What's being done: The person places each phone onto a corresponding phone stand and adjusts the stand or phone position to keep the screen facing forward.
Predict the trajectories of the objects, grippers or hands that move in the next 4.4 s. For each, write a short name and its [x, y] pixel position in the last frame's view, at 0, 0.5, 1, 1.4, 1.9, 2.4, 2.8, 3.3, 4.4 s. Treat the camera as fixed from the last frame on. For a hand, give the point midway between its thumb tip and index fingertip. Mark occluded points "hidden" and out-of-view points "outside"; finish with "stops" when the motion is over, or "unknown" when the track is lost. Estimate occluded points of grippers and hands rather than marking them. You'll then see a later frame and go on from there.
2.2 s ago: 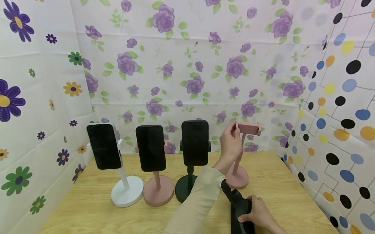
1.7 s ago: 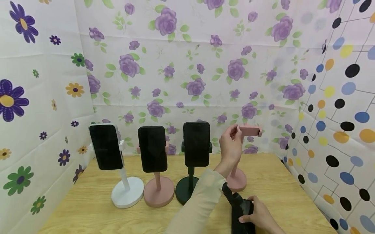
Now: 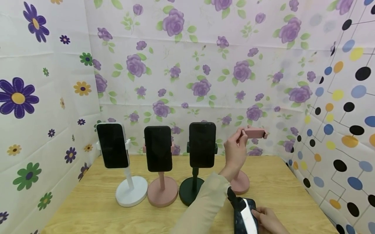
black smartphone: [246, 219] [245, 216] [246, 212] [246, 207] [248, 202] [248, 197] [248, 194] [249, 190] [251, 179]
right hand: [246, 210] [247, 204] [248, 197] [249, 192] [251, 187] [251, 183] [251, 180] [252, 177] [256, 168]

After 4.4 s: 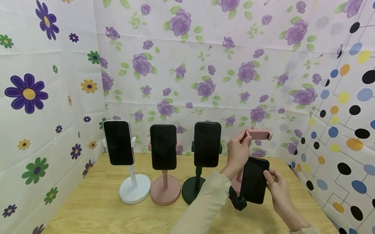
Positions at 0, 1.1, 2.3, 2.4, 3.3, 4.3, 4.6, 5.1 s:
black smartphone: [254, 180] [258, 169] [261, 158] [262, 156] [262, 153] [261, 149] [262, 148] [261, 146]
right hand: [259, 168] [263, 159] [267, 147] [267, 147] [267, 144] [267, 140] [267, 138] [266, 135]

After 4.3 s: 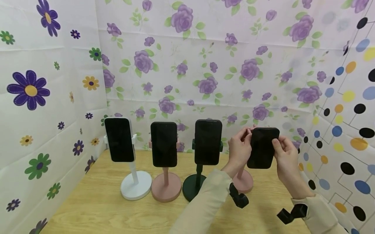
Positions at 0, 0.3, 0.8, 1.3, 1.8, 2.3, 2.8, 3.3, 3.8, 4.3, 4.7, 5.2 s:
black smartphone: [262, 148] [263, 146] [263, 144] [264, 145] [265, 142] [265, 138] [265, 137] [263, 134] stops
right hand: [269, 139] [269, 137] [268, 133] [270, 130] [271, 129] [269, 126] [268, 126] [267, 124] [267, 122] [267, 121] stops

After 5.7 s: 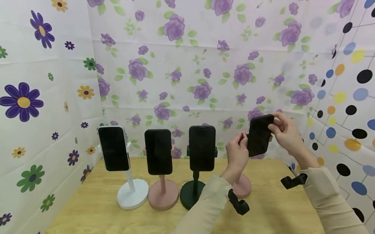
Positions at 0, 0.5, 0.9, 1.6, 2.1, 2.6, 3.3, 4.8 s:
right hand: [263, 121] [263, 120] [266, 120] [265, 119] [264, 119] [263, 118] [265, 123] [262, 133]

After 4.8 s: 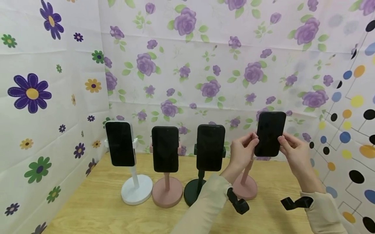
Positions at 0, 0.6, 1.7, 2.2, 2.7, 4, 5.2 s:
black smartphone: [270, 134] [268, 134] [266, 133] [266, 133] [265, 134] [262, 135] [261, 137]
pink phone stand: [246, 175] [245, 176] [246, 180] [243, 183] [242, 183] [240, 183] [241, 189]

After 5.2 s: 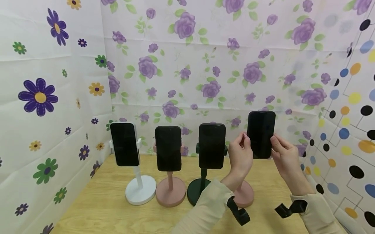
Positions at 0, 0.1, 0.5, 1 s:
pink phone stand: [243, 186] [243, 187] [245, 191] [243, 195]

